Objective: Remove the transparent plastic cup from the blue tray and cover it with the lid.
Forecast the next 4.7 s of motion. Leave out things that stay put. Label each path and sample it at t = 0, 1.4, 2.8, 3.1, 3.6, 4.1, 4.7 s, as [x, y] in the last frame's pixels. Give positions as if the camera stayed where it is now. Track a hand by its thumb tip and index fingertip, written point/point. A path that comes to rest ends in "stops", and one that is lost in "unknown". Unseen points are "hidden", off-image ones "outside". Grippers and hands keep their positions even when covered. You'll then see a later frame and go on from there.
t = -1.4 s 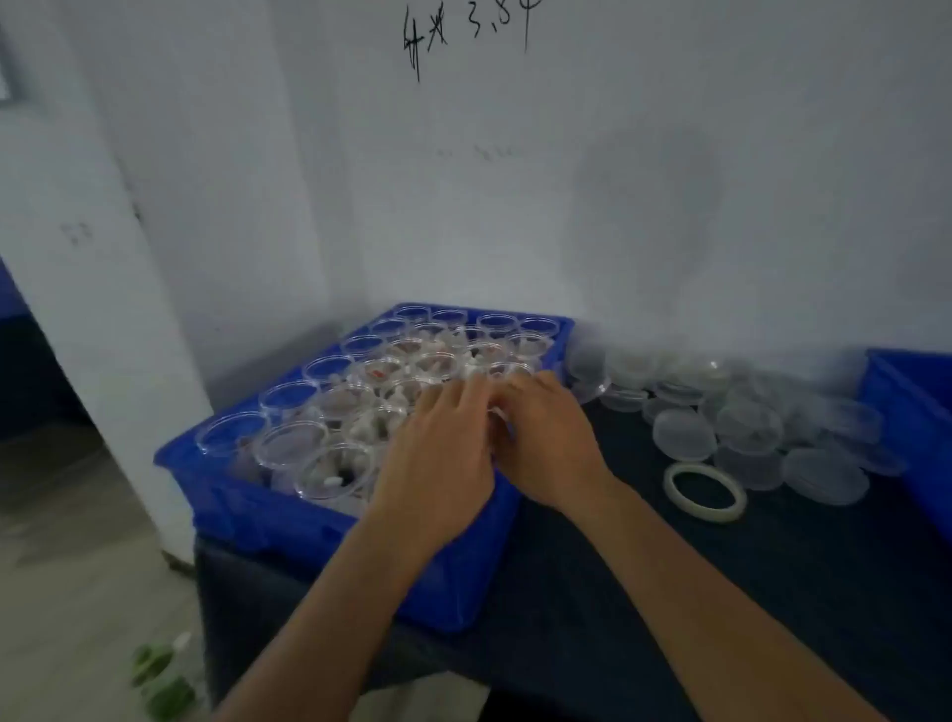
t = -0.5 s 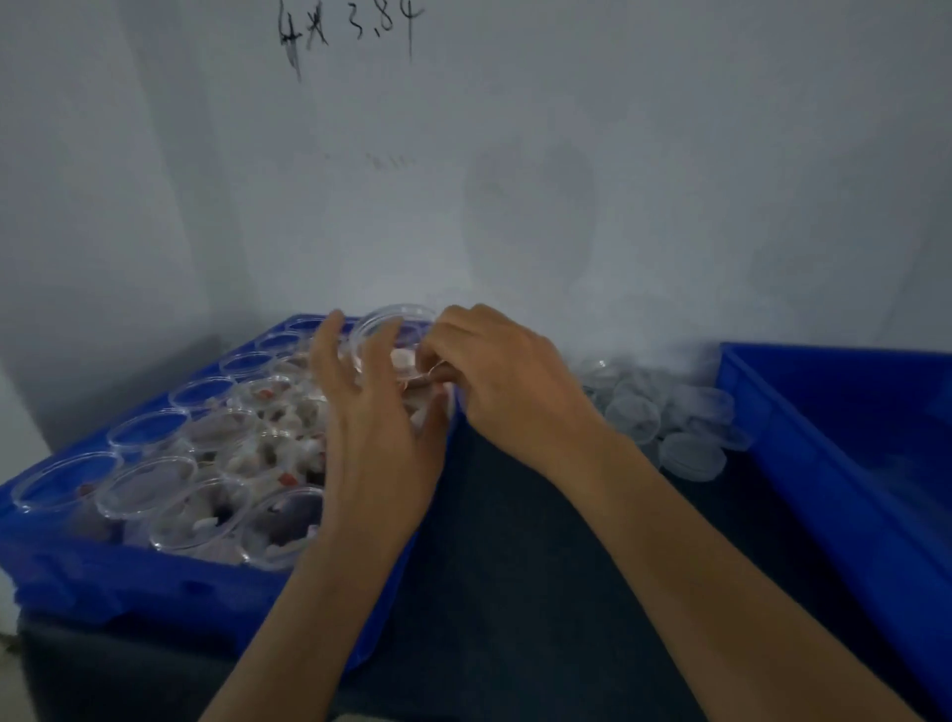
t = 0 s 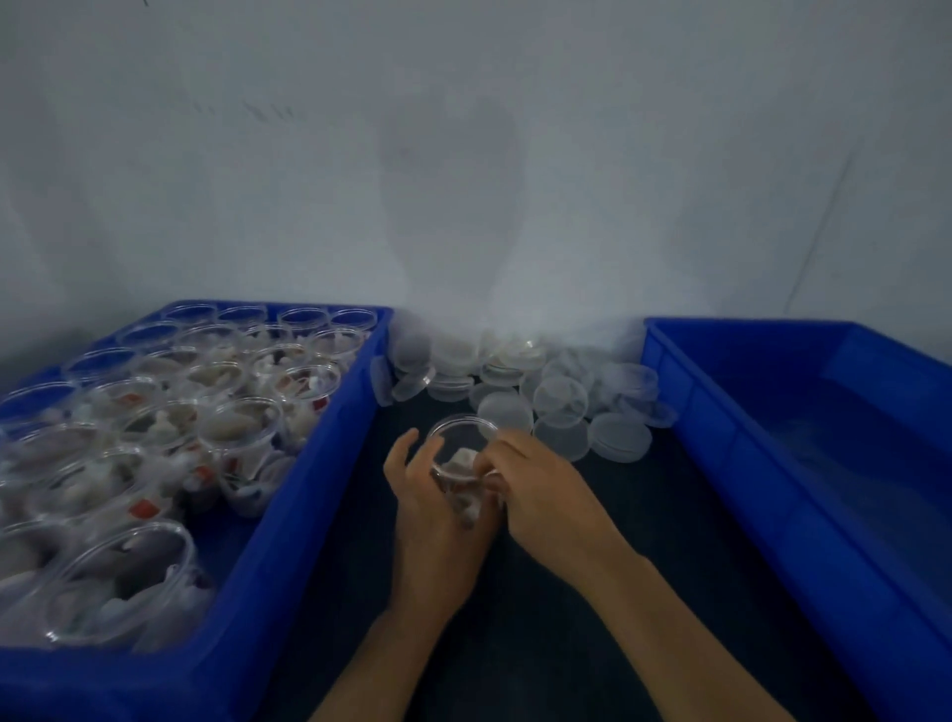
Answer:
translucent round lid: hidden [547, 392] [489, 436] stops
left hand: [502, 499]/[433, 432] [496, 486]/[443, 419] [501, 498]/[470, 436] [499, 488]/[469, 432] [501, 488]/[475, 429] [498, 490]/[466, 423] [503, 493]/[469, 431]
right hand: [491, 478]/[479, 478] [509, 410]/[551, 377] [497, 487]/[438, 415] [494, 488]/[423, 430] [495, 488]/[432, 431] [457, 449]/[467, 421] [448, 440]/[492, 445]

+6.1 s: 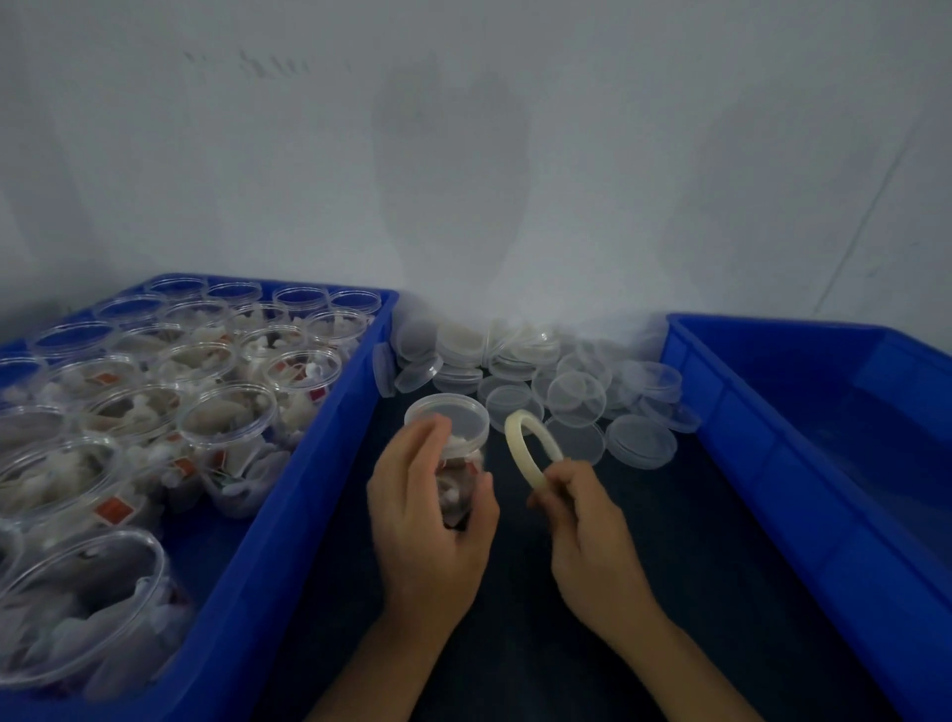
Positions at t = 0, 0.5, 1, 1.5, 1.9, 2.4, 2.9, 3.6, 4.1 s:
roll of pale tape: [535, 453] [538, 455] [537, 461] [547, 502] [545, 468] [524, 481] [514, 495] [537, 478] [532, 478]
left hand: [484, 473]/[435, 417] [516, 492]/[500, 438] [516, 493]/[493, 441] [543, 514]/[547, 470] [519, 485]/[517, 459] [518, 495]/[535, 484] [485, 462]/[530, 491] [514, 499]/[507, 475] [494, 483]/[503, 486]
right hand: [542, 498]/[535, 498] [550, 516]/[535, 508] [562, 506]/[539, 509] [579, 498]/[550, 502] [526, 523]/[520, 513] [513, 532]/[513, 525] [518, 552]/[506, 533] [551, 529]/[537, 523] [560, 527]/[547, 517]

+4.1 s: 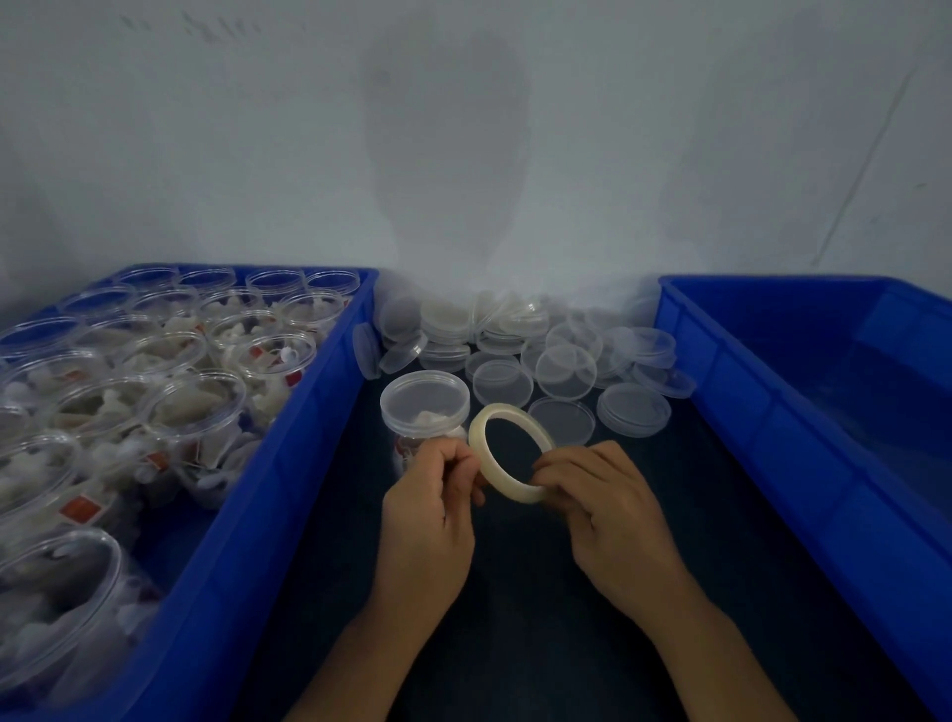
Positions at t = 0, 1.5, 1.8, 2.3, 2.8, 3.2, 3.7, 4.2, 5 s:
clear plastic cup of tea bags: [425, 436] [425, 436] [425, 436] [423, 440] [424, 445] [418, 448] [426, 467] [433, 476] [449, 490]
translucent round lid: [425, 402] [425, 402] [425, 402] [423, 399] [423, 400] [416, 402] [421, 409] [430, 412] [449, 422]
roll of pale tape: [515, 453] [517, 487] [520, 479] [482, 444] [477, 452] [480, 442] [487, 442] [487, 433] hidden
left hand: [473, 460]/[483, 462] [486, 480]/[494, 473] [473, 474]/[469, 450] [450, 447]/[429, 387] [436, 426]/[430, 393] [436, 427]/[419, 398] [433, 432]/[421, 403] [426, 421]/[424, 409] [435, 422]/[417, 387]
right hand: [547, 501]/[533, 491] [505, 504]/[492, 481] [494, 470]/[486, 469] [455, 432]/[466, 441] [457, 428]/[475, 448] [454, 428]/[475, 434] [458, 435]/[479, 439] [482, 424]/[489, 438] [499, 440]/[496, 428]

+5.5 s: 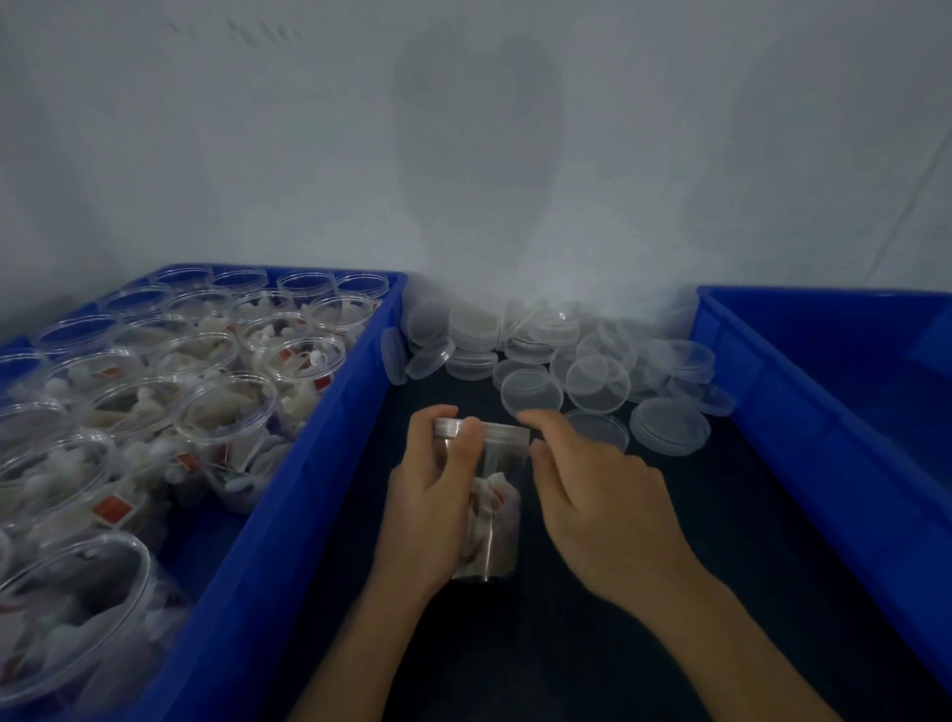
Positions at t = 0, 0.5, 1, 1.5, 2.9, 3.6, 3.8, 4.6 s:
clear plastic cup of tea bags: [482, 500] [506, 499] [511, 492] [508, 476] [509, 488] [511, 478] [511, 483] [514, 474]
translucent round lid: [483, 432] [518, 432] [524, 427] stops
left hand: [467, 428]/[466, 409] [484, 415]/[503, 421] [504, 428]/[488, 415] [543, 462]/[481, 386] [526, 435]/[484, 390] [554, 446]/[486, 395] [543, 439]/[482, 394] [546, 446]/[491, 396]
right hand: [534, 445]/[511, 409] [563, 442]/[535, 414] [563, 447]/[544, 420] [577, 447]/[554, 415] [570, 445]/[551, 409] [575, 451]/[549, 409] [578, 443]/[563, 405] [569, 446]/[541, 414]

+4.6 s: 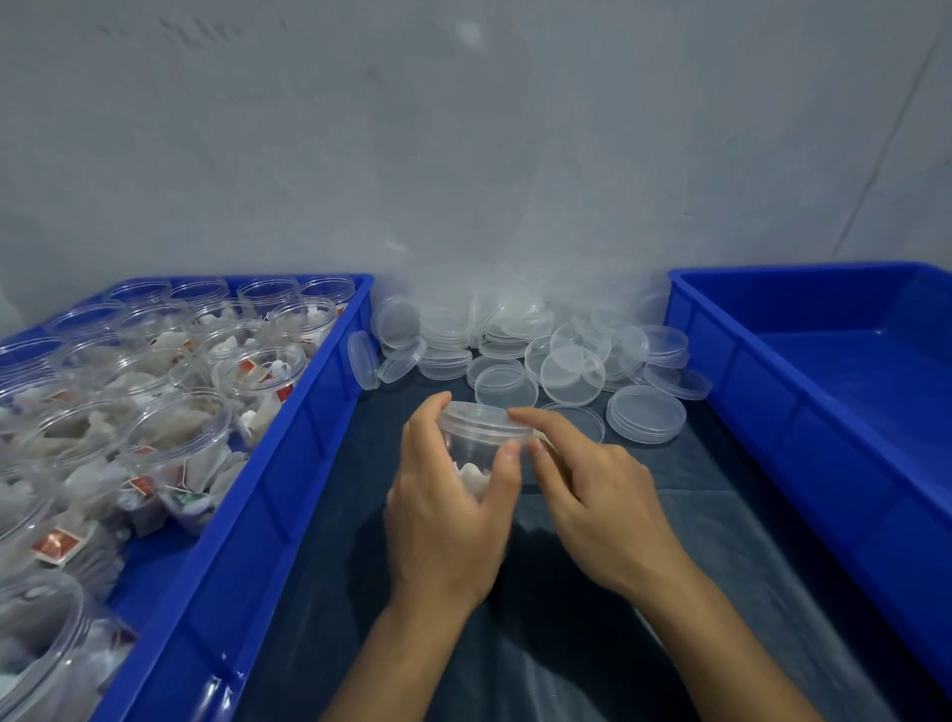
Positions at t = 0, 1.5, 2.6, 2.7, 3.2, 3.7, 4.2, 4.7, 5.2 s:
clear plastic cup of tea bags: [479, 476] [480, 493] [473, 495] [475, 496] [481, 503] [475, 498] [479, 505] [482, 505] [479, 519]
translucent round lid: [486, 420] [491, 425] [481, 426] [485, 428] [489, 432] [482, 430] [488, 434] [491, 437] [495, 445]
roll of pale tape: hidden [560, 436] [551, 450] [553, 452] [554, 455] [553, 450] [553, 452] [561, 452] [561, 462]
left hand: [509, 445]/[452, 396] [501, 432]/[457, 401] [486, 436]/[456, 423] [484, 436]/[461, 426] [457, 426]/[475, 438] [484, 437]/[455, 417] [472, 437]/[476, 438] [498, 434]/[470, 415] [475, 426]/[492, 460]
right hand: [534, 443]/[506, 412] [550, 435]/[527, 404] [539, 447]/[518, 413] [541, 446]/[522, 414] [534, 446]/[513, 423] [545, 447]/[519, 411] [536, 447]/[519, 427] [555, 453]/[531, 421] [541, 453]/[522, 439]

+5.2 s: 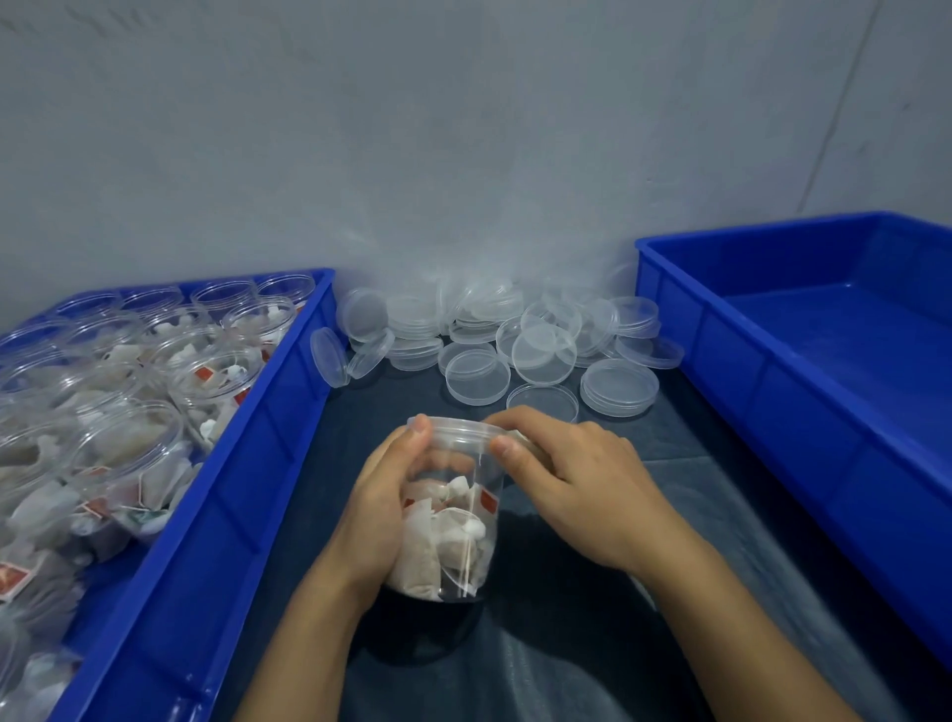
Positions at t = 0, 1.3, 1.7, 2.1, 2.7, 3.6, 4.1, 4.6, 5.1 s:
clear plastic cup of tea bags: [446, 511] [456, 507] [453, 498] [457, 490] [464, 484] [456, 485] [483, 495] [494, 499] [518, 464]
translucent round lid: [458, 433] [457, 432] [461, 429] [472, 427] [469, 415] [442, 406] [467, 418] [480, 421] [500, 381]
roll of pale tape: [525, 445] hidden hidden hidden [564, 444] [526, 460] [551, 488] stops
left hand: [431, 416]/[460, 449] [491, 438]/[439, 413] [514, 446]/[437, 404] [520, 436]/[448, 395] [514, 425]/[460, 406] [433, 400]/[446, 417] [465, 411]/[463, 422] [478, 409]/[478, 420] [493, 397]/[470, 344]
right hand: [503, 437]/[486, 425] [513, 434]/[512, 408] [514, 447]/[555, 490] [520, 440]/[567, 479] [522, 426]/[580, 459] [508, 494]/[546, 509] [511, 425]/[502, 368] [514, 429]/[487, 392] [509, 368]/[487, 357]

